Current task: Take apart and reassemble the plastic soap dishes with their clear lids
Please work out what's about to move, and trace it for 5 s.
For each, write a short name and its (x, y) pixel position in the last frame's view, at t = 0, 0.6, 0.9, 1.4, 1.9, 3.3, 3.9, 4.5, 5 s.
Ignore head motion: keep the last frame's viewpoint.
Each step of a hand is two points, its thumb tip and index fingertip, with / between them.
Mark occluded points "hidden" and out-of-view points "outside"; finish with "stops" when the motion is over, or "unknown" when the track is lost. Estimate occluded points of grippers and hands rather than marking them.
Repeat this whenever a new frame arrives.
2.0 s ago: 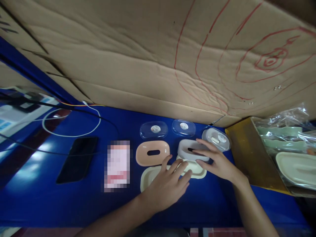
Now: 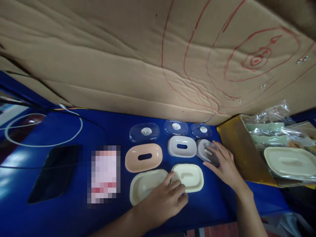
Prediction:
peach slotted soap dish tray: (144, 157) (144, 157) (144, 157) (144, 157) (144, 157) (155, 172) (151, 163) stops
cream soap dish base: (148, 186) (148, 186) (148, 186) (148, 186) (149, 188) (151, 176) hidden hidden hidden
cream soap dish base: (188, 178) (188, 182) (188, 182) (188, 181) (189, 184) stops
grey slotted soap dish tray: (209, 153) (213, 152) (206, 144) (209, 145) (210, 148) stops
cream soap dish base: (216, 170) (216, 170) (216, 170) (209, 168) (217, 175) (213, 173) stops
left hand: (182, 196)/(184, 196) (183, 198)/(185, 198) (183, 197)/(185, 197) (183, 198)/(185, 197) (179, 197)/(184, 192) (142, 184)/(144, 163) (138, 176)/(151, 156) (140, 178)/(146, 158) (136, 176)/(144, 160)
right hand: (205, 160)/(206, 147) (218, 165)/(212, 153) (208, 155)/(204, 145) (207, 163)/(207, 149) (211, 173)/(215, 156) (163, 186)/(158, 164) (158, 176)/(150, 162) (157, 176)/(145, 162) (156, 164)/(147, 152)

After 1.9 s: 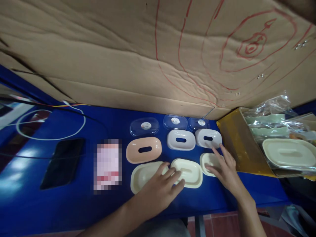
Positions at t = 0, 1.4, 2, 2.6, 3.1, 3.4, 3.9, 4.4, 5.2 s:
peach slotted soap dish tray: (144, 149) (155, 164) (151, 155) (150, 156) (149, 156) (149, 157) (147, 153) stops
cream soap dish base: (148, 176) (156, 165) hidden hidden hidden hidden hidden hidden hidden
clear lid with round sticker: (144, 126) (144, 126) (144, 126) (144, 126) (144, 126) (144, 127) (152, 121) (156, 144) (147, 153)
left hand: (177, 187)/(182, 182) (142, 175)/(143, 155) (139, 167)/(150, 149) (140, 169)/(146, 151) (137, 167)/(144, 153) (136, 169)/(143, 154) (135, 163)/(140, 147) (132, 162)/(136, 137) (136, 163)/(140, 141)
right hand: (210, 166)/(213, 150) (162, 177)/(157, 156) (157, 168)/(150, 154) (157, 167)/(145, 155) (156, 157)/(146, 145) (148, 135)/(139, 116) (153, 133)/(149, 116) (158, 155)/(155, 139) (150, 167)/(144, 151)

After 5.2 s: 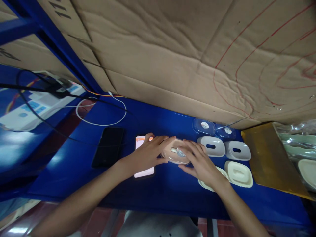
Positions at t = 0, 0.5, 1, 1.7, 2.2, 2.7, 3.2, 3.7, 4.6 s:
peach slotted soap dish tray: (176, 151) (178, 153) (179, 154) (179, 154) (179, 154) (177, 146) (172, 123) stops
clear lid with round sticker: (178, 151) (179, 152) (181, 154) (180, 153) (179, 153) (177, 146) (173, 122) stops
grey slotted soap dish tray: (211, 146) (211, 146) (211, 146) (211, 146) (211, 146) (211, 146) (211, 146) (210, 147) (193, 155)
cream soap dish base: (213, 179) (213, 179) (213, 179) (213, 179) (213, 179) (213, 179) (213, 179) (210, 176) (192, 156)
left hand: (168, 158)/(176, 139) (171, 160)/(181, 142) (169, 168)/(181, 147) (170, 160)/(181, 142) (168, 161)/(179, 140) (168, 156)/(178, 138) (174, 159)/(182, 149) (194, 190)/(196, 186) (181, 162)/(188, 146)
right hand: (181, 164)/(177, 149) (184, 164)/(178, 150) (184, 167)/(180, 152) (185, 165)/(179, 150) (183, 167)/(176, 151) (181, 157)/(176, 143) (197, 142)/(195, 126) (211, 155)/(212, 139) (193, 166)/(196, 147)

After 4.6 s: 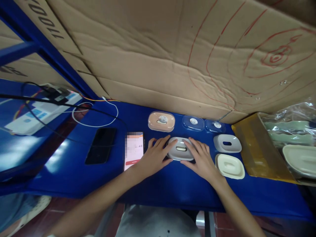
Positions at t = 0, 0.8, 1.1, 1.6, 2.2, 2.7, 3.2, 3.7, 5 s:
clear lid with round sticker: (193, 122) (193, 122) (193, 122) (193, 133) (181, 142) (177, 145) (177, 144) (184, 131) (188, 126)
grey slotted soap dish tray: (181, 149) (177, 146) (177, 146) (175, 147) (176, 143) (177, 144) (177, 145) (183, 132) (187, 127)
cream soap dish base: (230, 166) (230, 166) (230, 166) (230, 166) (230, 166) (230, 166) (230, 166) (230, 166) (192, 164)
left hand: (171, 157)/(177, 141) (170, 157)/(175, 145) (169, 156)/(175, 145) (168, 158)/(172, 147) (169, 155)/(171, 136) (169, 157)/(173, 138) (169, 157)/(172, 140) (168, 156)/(175, 140) (188, 186)/(191, 163)
right hand: (182, 160)/(184, 141) (181, 159)/(178, 146) (184, 158)/(180, 144) (194, 144)/(195, 130) (189, 154)/(188, 139) (183, 159)/(180, 144) (183, 159)/(180, 145) (189, 144)/(189, 131) (227, 143)/(229, 136)

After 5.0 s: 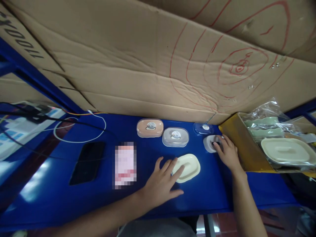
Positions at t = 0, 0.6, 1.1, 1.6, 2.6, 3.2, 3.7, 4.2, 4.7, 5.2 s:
clear lid with round sticker: (176, 136) (176, 136) (176, 136) (176, 136) (176, 136) (176, 136) (176, 136) (176, 136) (169, 134) (170, 135)
grey slotted soap dish tray: (175, 138) (175, 138) (175, 138) (175, 138) (175, 138) (175, 138) (175, 138) (175, 138) (169, 136) (169, 136)
clear lid with round sticker: (203, 129) (203, 129) (203, 129) (203, 129) (202, 145) (192, 154) (182, 164) (180, 165) stops
grey slotted soap dish tray: (214, 144) (205, 151) (203, 149) (183, 162) (182, 163) (181, 163) (181, 165) (179, 166) stops
cream soap dish base: (186, 168) (176, 160) (179, 162) (183, 163) hidden hidden hidden hidden hidden hidden
left hand: (183, 191)/(184, 168) (169, 170)/(171, 162) (169, 171)/(175, 159) (171, 172)/(177, 155) (171, 175)/(176, 161) (170, 173)/(175, 156) (169, 175)/(175, 154) (174, 181)/(177, 154) stops
right hand: (216, 143)/(217, 136) (208, 158)/(208, 143) (209, 159)/(210, 143) (190, 173)/(188, 152) (203, 155)/(204, 140) unknown

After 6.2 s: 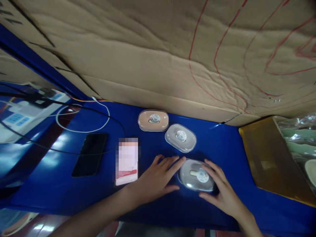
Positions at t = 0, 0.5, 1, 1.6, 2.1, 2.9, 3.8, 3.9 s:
peach slotted soap dish tray: (153, 120) (153, 120) (153, 120) (165, 164) (166, 172) (169, 171) (165, 150) (165, 149)
clear lid with round sticker: (154, 119) (154, 119) (154, 118) (166, 164) (162, 138) (156, 132) stops
clear lid with round sticker: (197, 175) (217, 145) (216, 133) stops
grey slotted soap dish tray: (196, 176) (215, 146) (215, 136) stops
left hand: (179, 187)/(186, 159) (181, 169)/(186, 155) (168, 135)/(174, 127) (162, 177)/(168, 158) (164, 149)/(166, 133) (170, 176)/(174, 160) (163, 164)/(167, 149) (163, 164)/(167, 148)
right hand: (201, 191)/(202, 166) (222, 157)/(223, 143) (203, 158)/(207, 142) (184, 185)/(187, 162) (174, 197)/(171, 174) (176, 186)/(171, 171) (173, 201)/(172, 197) (171, 208)/(171, 201)

